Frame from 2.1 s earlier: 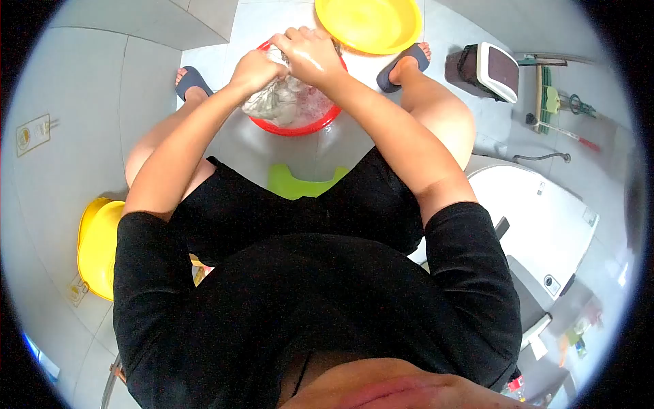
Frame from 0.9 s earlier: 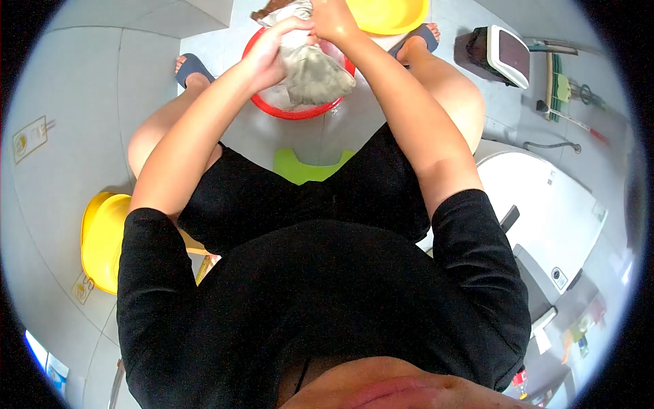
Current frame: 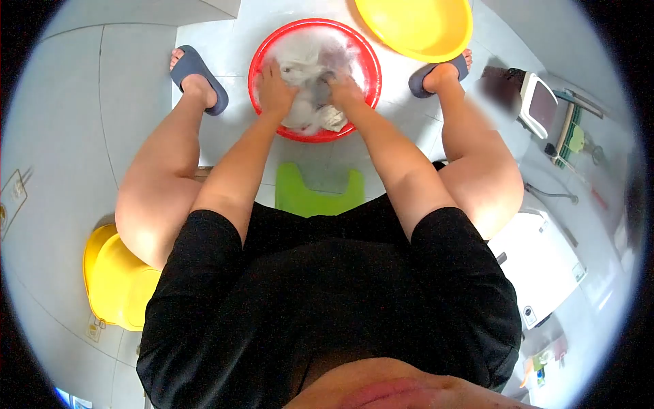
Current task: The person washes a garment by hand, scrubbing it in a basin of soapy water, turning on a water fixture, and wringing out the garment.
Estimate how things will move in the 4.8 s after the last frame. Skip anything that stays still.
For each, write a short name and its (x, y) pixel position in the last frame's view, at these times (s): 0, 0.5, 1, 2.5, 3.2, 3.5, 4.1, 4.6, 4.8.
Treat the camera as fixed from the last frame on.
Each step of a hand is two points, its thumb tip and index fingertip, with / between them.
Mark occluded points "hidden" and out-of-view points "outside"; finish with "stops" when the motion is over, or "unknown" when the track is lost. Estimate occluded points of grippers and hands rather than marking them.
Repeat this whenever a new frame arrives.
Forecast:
white garment with brown trim: (310, 87) (319, 93) (324, 91) (336, 82) (320, 80) (311, 67) (323, 77) (320, 69) (316, 79)
left hand: (295, 85)/(277, 59) (311, 78)/(302, 75) (308, 87)/(287, 68) (307, 106)/(281, 82) (285, 77)/(304, 80) (309, 88)/(301, 67) (295, 83)/(305, 85) (288, 92)/(296, 92) (280, 92)/(293, 88)
right hand: (326, 100)/(326, 77) (310, 62)/(317, 66) (348, 43)/(338, 39) (299, 98)/(302, 73) (340, 30)/(334, 38) (335, 31)/(311, 25) (295, 92)/(290, 72) (310, 91)/(310, 82) (296, 92)/(293, 78)

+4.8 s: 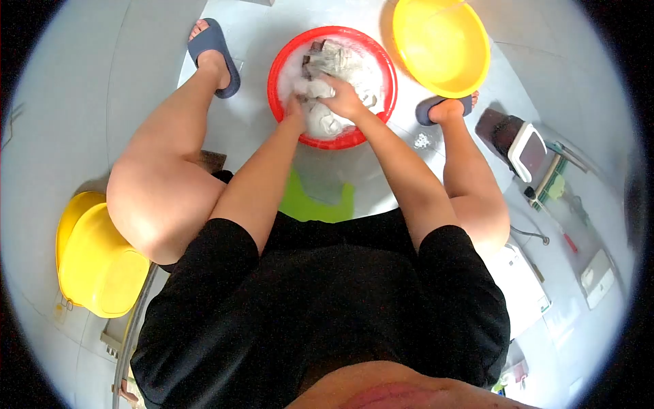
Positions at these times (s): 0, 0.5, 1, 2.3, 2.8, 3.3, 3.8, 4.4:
left hand: (294, 91)/(306, 90) (323, 77)/(336, 80) (314, 90)/(303, 85) (309, 90)/(319, 98) (297, 91)/(302, 94) (327, 76)/(343, 83) (319, 102)/(312, 101) (332, 98)/(339, 96)
right hand: (319, 95)/(318, 81) (357, 89)/(359, 71) (328, 113)/(331, 96) (320, 107)/(321, 89) (324, 86)/(327, 81) (347, 90)/(348, 89) (324, 119)/(329, 99) (326, 102)/(327, 96)

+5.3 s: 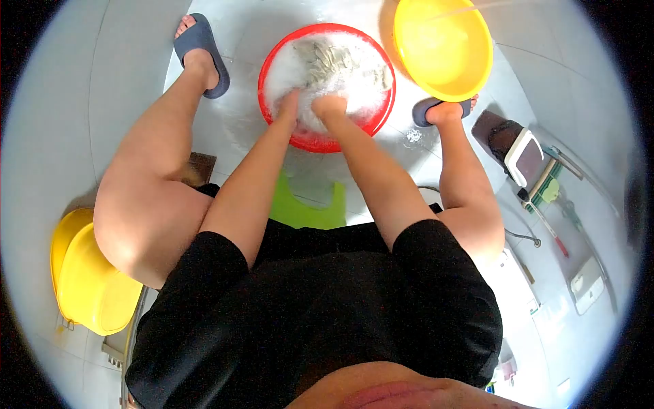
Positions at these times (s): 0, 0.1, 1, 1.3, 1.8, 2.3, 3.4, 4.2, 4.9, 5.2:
white garment with brown trim: (329, 80) (330, 79) (340, 93) (335, 88) (333, 85) (350, 97) (333, 96) (334, 79) (331, 96) (328, 91)
left hand: (298, 84)/(301, 88) (294, 87)/(293, 91) (313, 82)/(328, 87) (316, 91)/(318, 95) (302, 88)/(306, 91) (326, 90)/(334, 93) (301, 86)/(309, 90) (307, 97)/(302, 93) (308, 70)/(316, 74) (309, 73)/(307, 77)
right hand: (307, 107)/(318, 102) (308, 98)/(317, 96) (371, 97)/(368, 100) (326, 111)/(336, 93) (339, 88)/(343, 90) (394, 86)/(372, 72) (345, 84)/(333, 86) (307, 103)/(316, 89) (347, 94)/(352, 96) (315, 114)/(328, 95)

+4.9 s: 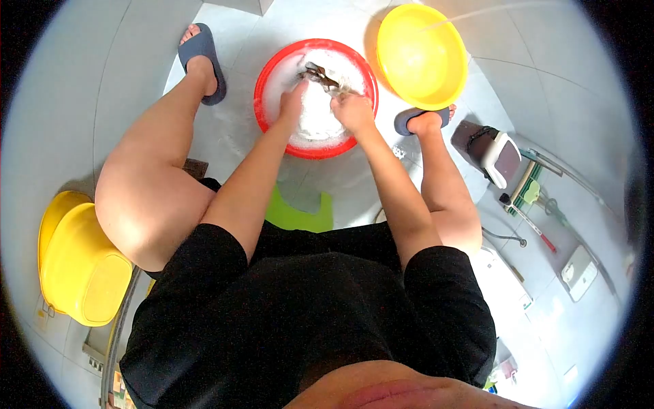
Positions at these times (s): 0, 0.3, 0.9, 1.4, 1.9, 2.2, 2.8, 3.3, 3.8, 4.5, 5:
white garment with brown trim: (320, 105) (318, 101) (313, 101) (337, 103) (348, 99) (317, 100) (312, 104) (311, 101) (314, 111) (305, 107) (320, 93)
left hand: (300, 81)/(307, 86) (301, 84)/(298, 89) (298, 82)/(280, 81) (337, 58)/(323, 57) (363, 61)/(349, 53) (309, 79)/(299, 70) (306, 78)/(285, 78) (289, 80)/(304, 80) (290, 95)/(299, 98) (283, 84)/(294, 81) (310, 61)/(307, 70)
right hand: (335, 102)/(339, 104) (305, 120)/(318, 103) (317, 74)/(322, 82) (366, 76)/(360, 82) (388, 65)/(380, 65) (320, 88)/(331, 70) (304, 70)/(308, 71) (314, 81)/(329, 75) (296, 80)/(305, 83) (311, 89)/(322, 79) (335, 55)/(335, 63)

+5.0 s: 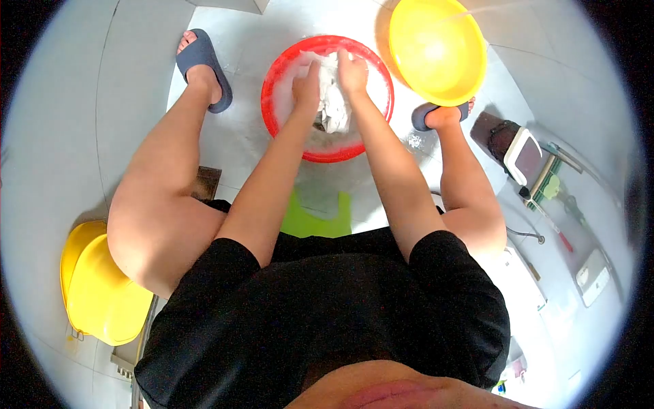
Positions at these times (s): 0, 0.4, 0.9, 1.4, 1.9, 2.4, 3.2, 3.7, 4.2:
white garment with brown trim: (330, 94) (327, 111) (323, 101) (334, 92) (320, 103) (323, 89) (330, 92) (317, 94) (322, 98)
left hand: (317, 62)/(315, 70) (327, 86)/(319, 82) (303, 86)/(299, 93) (310, 68)/(329, 65) (287, 79)/(300, 78) (300, 78)/(301, 72) (311, 71)/(301, 70) (299, 82)/(299, 81) (300, 92)/(298, 95)
right hand: (344, 53)/(344, 60) (319, 77)/(323, 79) (313, 60)/(316, 64) (379, 55)/(368, 57) (300, 92)/(304, 70) (335, 49)/(331, 58) (338, 56)/(343, 58) (301, 91)/(306, 74) (329, 60)/(337, 55)

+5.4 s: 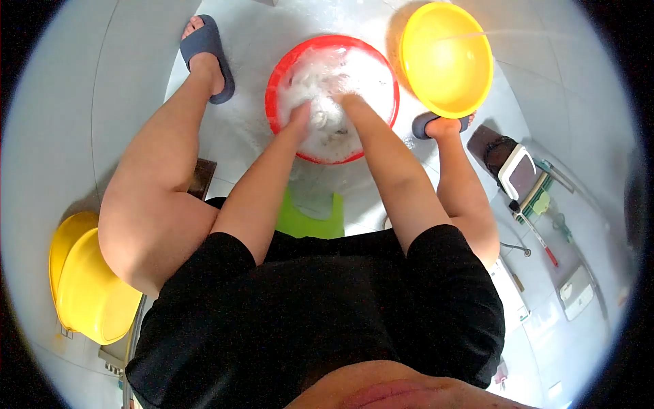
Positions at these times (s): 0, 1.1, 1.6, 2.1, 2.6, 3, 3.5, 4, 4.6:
white garment with brown trim: (325, 110) (331, 100) (331, 102) (337, 106) (327, 106) (328, 98) (362, 108) (416, 157) (454, 215)
left hand: (307, 97)/(314, 102) (329, 106)/(327, 107) (339, 93)/(331, 100) (346, 96)/(336, 61) (324, 91)/(315, 80) (306, 86)/(288, 77) (328, 78)/(333, 69) (386, 87)/(407, 80) (421, 180)/(418, 124)
right hand: (317, 86)/(330, 71) (335, 90)/(342, 75) (342, 77)/(343, 73) (349, 100)/(348, 82) (340, 90)/(338, 89) (339, 92)/(361, 83) (370, 119)/(386, 95) (467, 181)/(486, 143) (510, 288)/(547, 235)

